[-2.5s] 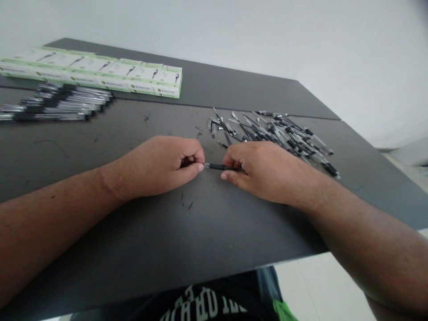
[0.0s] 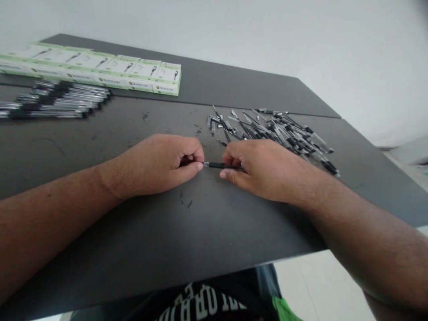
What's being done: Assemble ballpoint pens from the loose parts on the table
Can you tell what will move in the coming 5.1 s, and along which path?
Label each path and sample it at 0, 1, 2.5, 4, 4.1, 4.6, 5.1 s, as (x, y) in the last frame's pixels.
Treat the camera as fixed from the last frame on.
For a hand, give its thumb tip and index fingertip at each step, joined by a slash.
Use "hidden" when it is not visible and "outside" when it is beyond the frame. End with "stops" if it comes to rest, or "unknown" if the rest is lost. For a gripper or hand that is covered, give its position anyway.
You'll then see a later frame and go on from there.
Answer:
ballpoint pen with black grip: (218, 165) (235, 122) (228, 126) (222, 138) (222, 138) (232, 147) (225, 152)
left hand: (196, 166)/(197, 167) (195, 158)/(198, 155) (225, 183)/(235, 172) (206, 168)/(205, 173) (206, 166)/(204, 170) (202, 155)/(200, 154) (204, 157)/(202, 156)
right hand: (221, 170)/(224, 169) (238, 127)/(234, 134) (232, 132)/(231, 136) (228, 143)/(224, 145) (228, 143)/(224, 145) (239, 147)/(235, 152) (233, 154)/(230, 158)

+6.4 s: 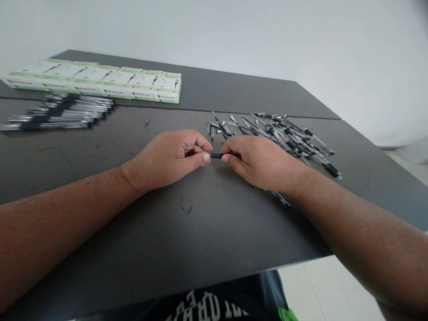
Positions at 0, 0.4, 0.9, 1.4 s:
left hand: (208, 158)/(207, 154) (206, 158)/(201, 160) stops

